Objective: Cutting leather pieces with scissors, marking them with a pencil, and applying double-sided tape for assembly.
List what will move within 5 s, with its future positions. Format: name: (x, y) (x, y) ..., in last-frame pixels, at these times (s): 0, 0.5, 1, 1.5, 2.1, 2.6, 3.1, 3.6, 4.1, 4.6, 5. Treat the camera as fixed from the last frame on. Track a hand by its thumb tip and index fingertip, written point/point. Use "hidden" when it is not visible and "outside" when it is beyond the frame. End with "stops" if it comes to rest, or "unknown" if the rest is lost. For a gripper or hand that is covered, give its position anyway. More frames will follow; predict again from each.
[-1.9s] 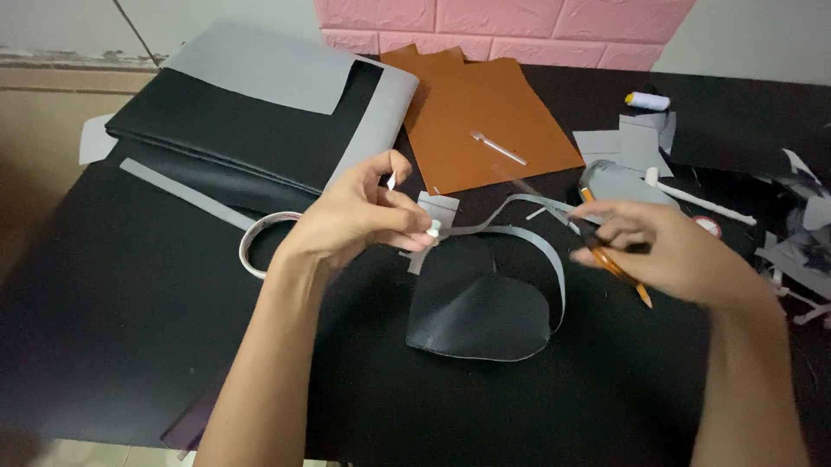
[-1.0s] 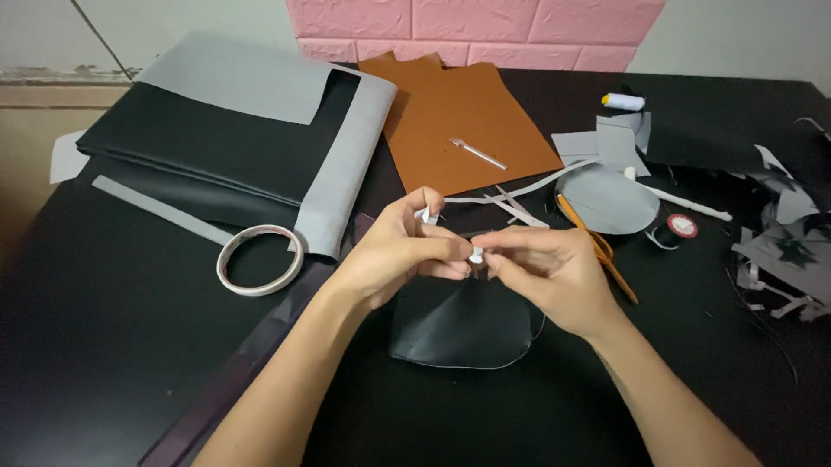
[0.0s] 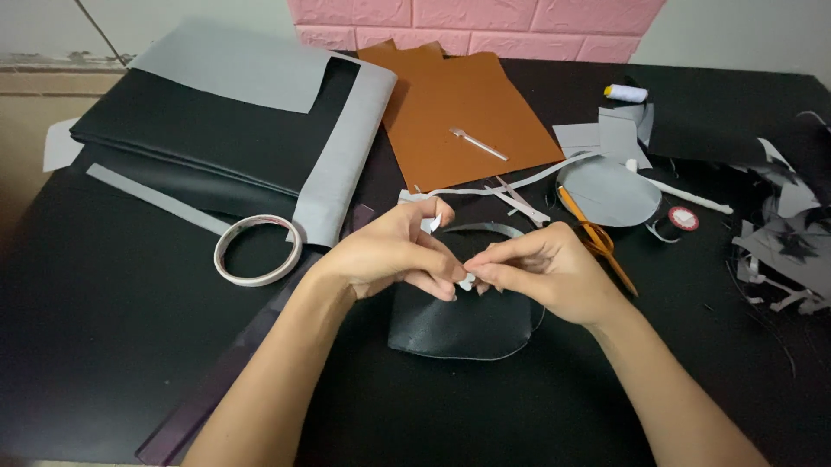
black heart-shaped leather bag with strap: (462, 309) (462, 309) (462, 309) (462, 309) (462, 309) (462, 309) (462, 309) (462, 309) (462, 319) (436, 310) (423, 325)
tiny black leather cutout: (467, 280) (462, 282) (464, 273) (467, 252) (466, 249) (472, 240) (474, 241) (493, 224) (481, 247) (473, 265) (478, 251)
small white piece of double-sided tape: (432, 224) (431, 224) (427, 217) (414, 199) (413, 207) (413, 204) (431, 209) (418, 198) (431, 189) (444, 180) (455, 187)
left hand: (464, 279)/(455, 231) (458, 279)/(452, 233) (463, 275)/(448, 223) (462, 254)/(435, 205) (460, 249)/(437, 214) (463, 238)/(437, 204) (467, 237)/(446, 208) (444, 230)/(425, 187) (490, 287)/(464, 186) (439, 249)/(444, 176) (448, 257)/(454, 196)
right hand: (479, 277)/(464, 262) (474, 283)/(460, 267) (484, 264)/(457, 247) (476, 259)/(471, 233) (471, 258)/(457, 222) (494, 241)/(489, 228) (480, 241)/(479, 242) (503, 229)/(502, 219) (491, 247)/(483, 247) (480, 270)/(473, 259) (491, 256)/(477, 244)

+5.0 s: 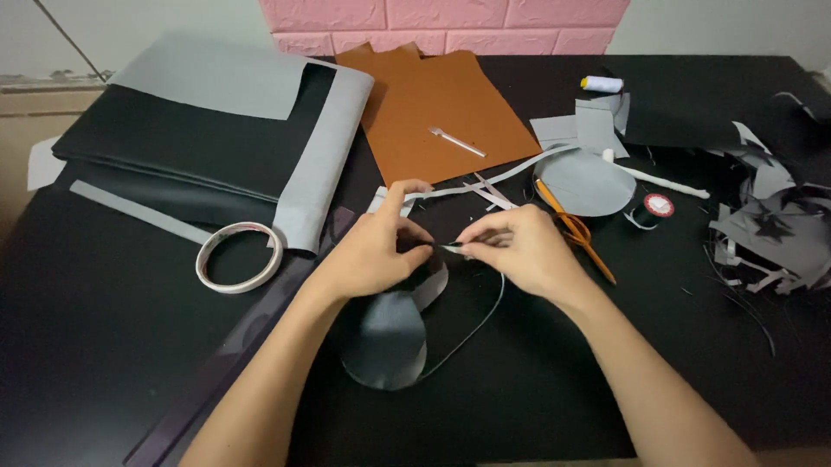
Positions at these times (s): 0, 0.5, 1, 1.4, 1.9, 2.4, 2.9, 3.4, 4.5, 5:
black heart-shaped leather bag with strap: (393, 318) (425, 326) (439, 310) (443, 310) (440, 308) (443, 314) (441, 315) (441, 312) (435, 316) (439, 296)
tiny black leather cutout: (457, 245) (477, 212) (459, 230) (459, 222) (459, 223) (459, 225) (454, 226) (452, 226) hidden (444, 207)
small white piece of double-sided tape: (430, 183) (445, 190) (423, 178) (428, 194) (435, 199) (443, 208) (427, 196) (419, 194) (415, 191) (396, 187)
left hand: (428, 253)/(431, 192) (451, 250)/(449, 189) (430, 218)/(426, 178) (438, 220)/(431, 193) (443, 218)/(438, 194) (445, 223)/(447, 202) (443, 227)/(435, 196) (441, 219)/(430, 188) (447, 226)/(423, 188) (431, 206)/(403, 184)
right hand: (470, 249)/(457, 238) (480, 224)/(478, 206) (463, 235)/(463, 216) (467, 217)/(462, 216) (473, 217)/(467, 217) (474, 223)/(466, 222) (466, 221)/(458, 222) (465, 224)/(455, 221) (463, 218)/(449, 204) (468, 235)/(457, 211)

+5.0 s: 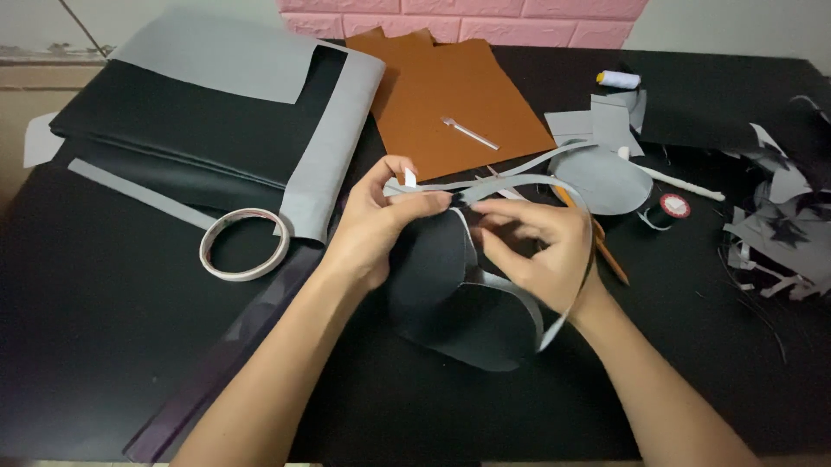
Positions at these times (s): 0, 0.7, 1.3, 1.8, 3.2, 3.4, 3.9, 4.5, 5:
black heart-shaped leather bag with strap: (454, 292) (468, 302) (457, 311) (451, 313) (439, 323) (442, 326) (439, 329) (440, 297) (463, 286)
tiny black leather cutout: (458, 200) (469, 209) (467, 215) (468, 213) (465, 221) (465, 223) hidden hidden hidden
small white piece of double-sided tape: (409, 178) (434, 185) (432, 188) (426, 198) (397, 172) (405, 183) (386, 182) hidden hidden
left hand: (445, 199)/(416, 174) (456, 208)/(440, 184) (459, 217)/(441, 187) (466, 219)/(440, 197) (455, 193)/(415, 168) (458, 227)/(417, 187) (459, 228)/(408, 186) (366, 166)/(363, 170) (341, 257)/(356, 221)
right hand: (483, 230)/(473, 204) (468, 211)/(486, 211) (472, 204)/(461, 215) (473, 211)/(466, 216) (474, 210)/(473, 212) (472, 212)/(471, 217) (465, 220)/(467, 224) (500, 201)/(521, 189) (600, 214)/(599, 177)

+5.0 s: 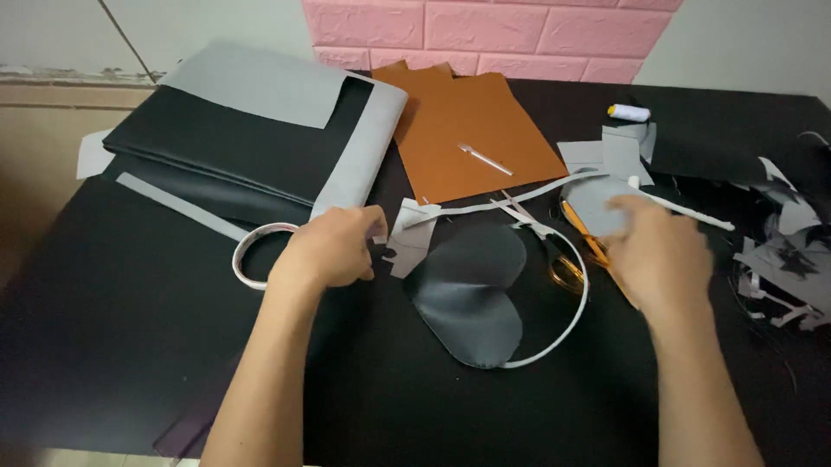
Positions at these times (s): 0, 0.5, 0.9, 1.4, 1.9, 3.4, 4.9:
tiny black leather cutout: (388, 254) (476, 247) (484, 238) (486, 237) (496, 234) (492, 238) (482, 248)
small white piece of double-sided tape: hidden (442, 197) (443, 195) (460, 203) (479, 211) (493, 237) (486, 251)
left hand: (362, 272)/(376, 239) (472, 252)/(446, 199) (479, 242)/(450, 195) (480, 240)/(458, 214) (477, 215)/(479, 213) (488, 235)/(495, 224) (487, 239)/(489, 247)
right hand: (611, 241)/(609, 205) (484, 263)/(483, 240) (493, 241)/(482, 233) (499, 236)/(475, 241) (505, 237)/(493, 225) (497, 238)/(483, 230) (488, 248)/(474, 255)

